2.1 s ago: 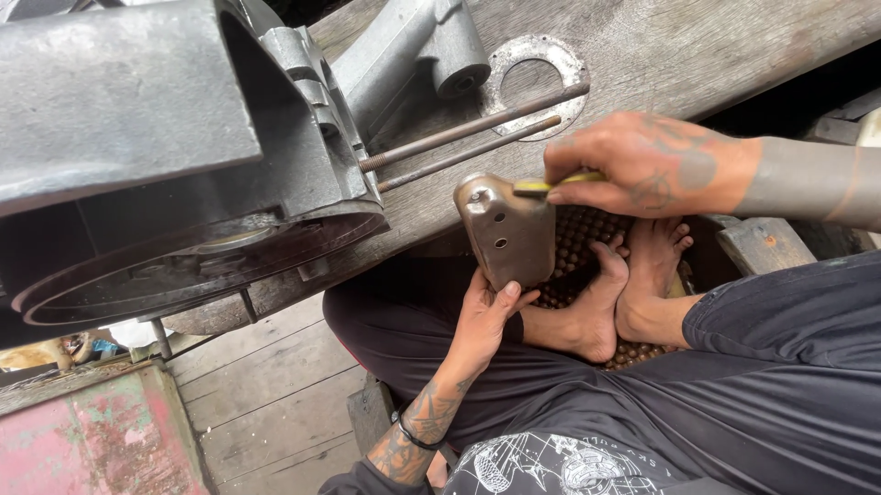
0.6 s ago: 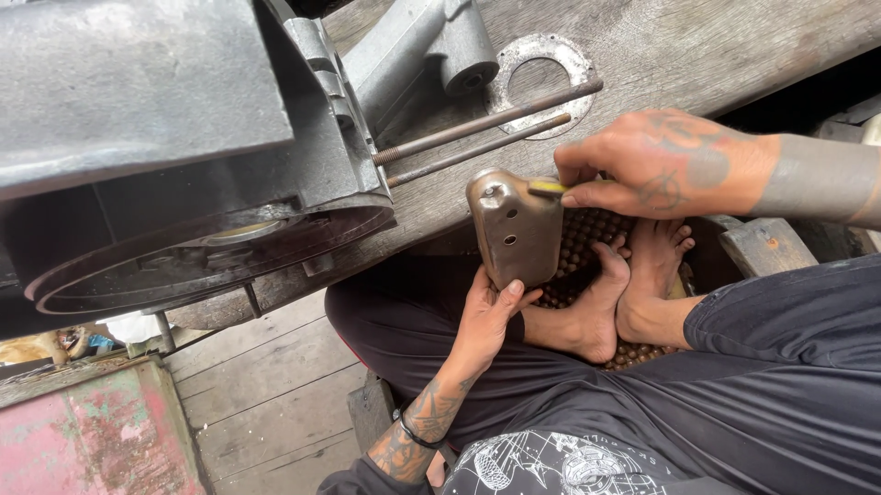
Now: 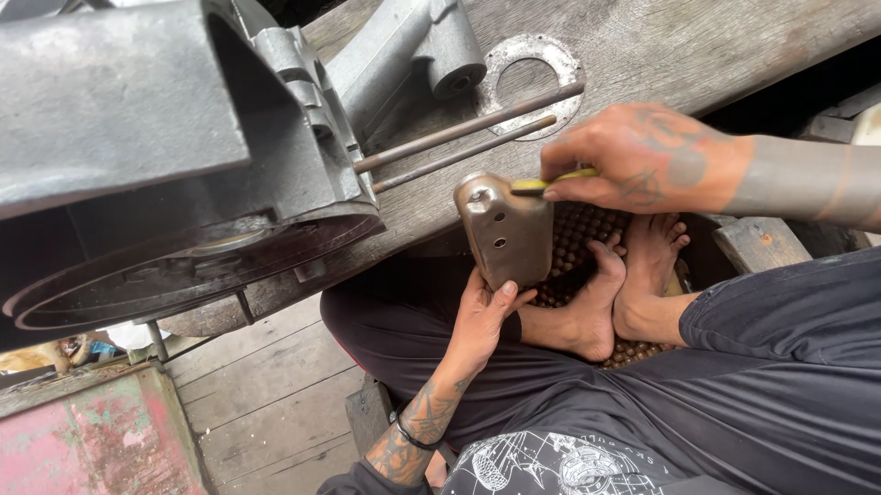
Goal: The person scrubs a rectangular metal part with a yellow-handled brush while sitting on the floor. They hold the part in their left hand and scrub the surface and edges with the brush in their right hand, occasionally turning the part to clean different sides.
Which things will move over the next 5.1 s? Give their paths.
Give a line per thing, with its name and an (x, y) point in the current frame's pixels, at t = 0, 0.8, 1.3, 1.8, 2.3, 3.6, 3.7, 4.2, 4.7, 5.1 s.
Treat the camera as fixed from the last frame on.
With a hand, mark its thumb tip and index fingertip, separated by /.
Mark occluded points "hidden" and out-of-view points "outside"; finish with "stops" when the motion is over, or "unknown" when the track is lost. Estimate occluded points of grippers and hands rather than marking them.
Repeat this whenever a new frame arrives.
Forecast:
rectangular metal cover: (507, 230) (510, 230) (526, 227) (519, 228) stops
yellow-handled brush: (619, 169) (628, 162) (682, 132) (620, 187) (615, 200) (638, 261) (624, 258) (623, 240) (601, 184) (604, 130)
right hand: (562, 197)/(563, 186) (572, 191)/(573, 182) (624, 184)/(626, 179) (551, 197)/(554, 186) (561, 203)/(566, 198) (565, 229)/(582, 225) (551, 228)/(565, 223) (553, 223)/(570, 216) (539, 193)/(532, 173) (541, 163)/(530, 148)

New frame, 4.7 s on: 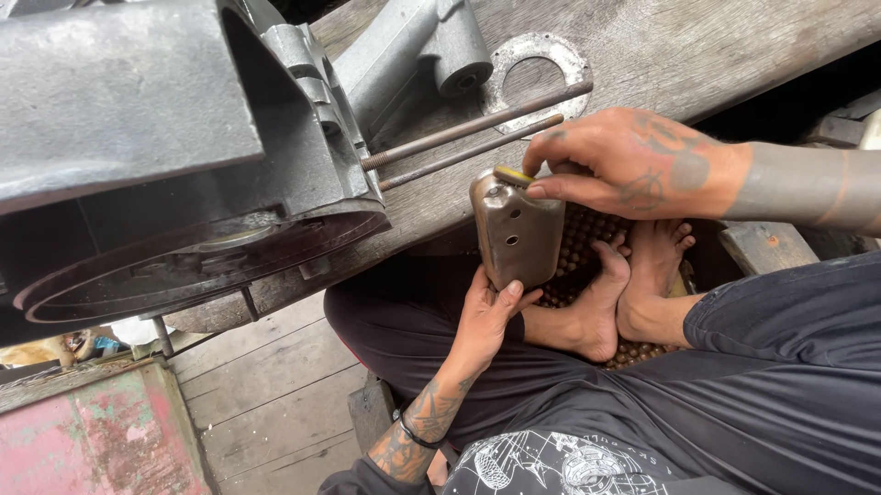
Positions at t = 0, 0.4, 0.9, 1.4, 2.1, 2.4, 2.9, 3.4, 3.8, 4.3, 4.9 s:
rectangular metal cover: (518, 228) (519, 226) (525, 225) (511, 236) (511, 255) (502, 256) (494, 248) (507, 245) stops
yellow-handled brush: (606, 183) (609, 129) (606, 147) (624, 151) (659, 161) (634, 161) (603, 190) (605, 205) (590, 213) (620, 163) (663, 96)
left hand: (517, 286)/(514, 256) (518, 285)/(516, 258) (523, 285)/(518, 254) (501, 303)/(490, 282) (506, 310)/(476, 305) (510, 314)/(474, 310) (512, 316)/(474, 313) (512, 314)/(478, 310) (512, 315)/(482, 311) (510, 313)/(478, 306) (501, 311)/(469, 300)
right hand: (543, 192)/(537, 172) (546, 161)/(535, 147) (556, 173)/(536, 153) (575, 169)/(553, 147) (598, 203)/(550, 180) (577, 189)/(528, 179) (562, 236)/(514, 230) (552, 251)/(515, 245) (541, 262)/(498, 253) (556, 201)/(516, 207) (594, 145)/(547, 138)

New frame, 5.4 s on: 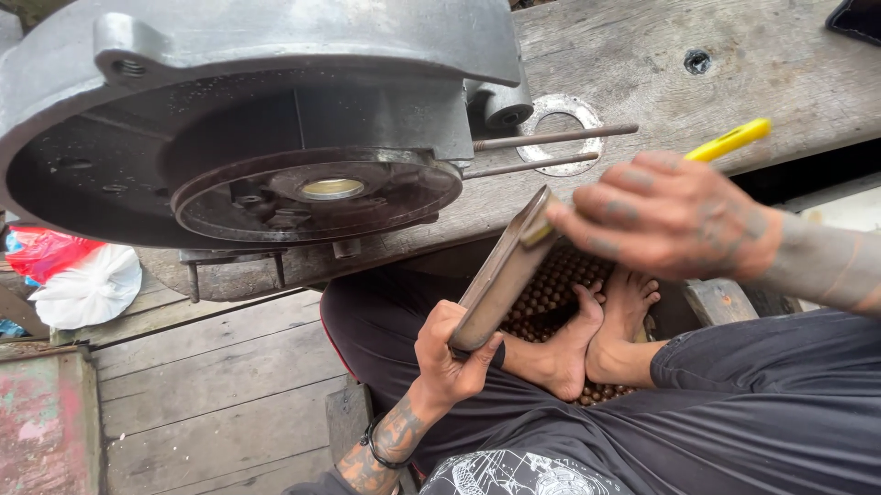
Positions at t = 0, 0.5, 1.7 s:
yellow-handled brush: (646, 180) (631, 201) (654, 172)
right hand: (581, 212)/(553, 206) (576, 237)/(544, 229) (604, 217)/(568, 203)

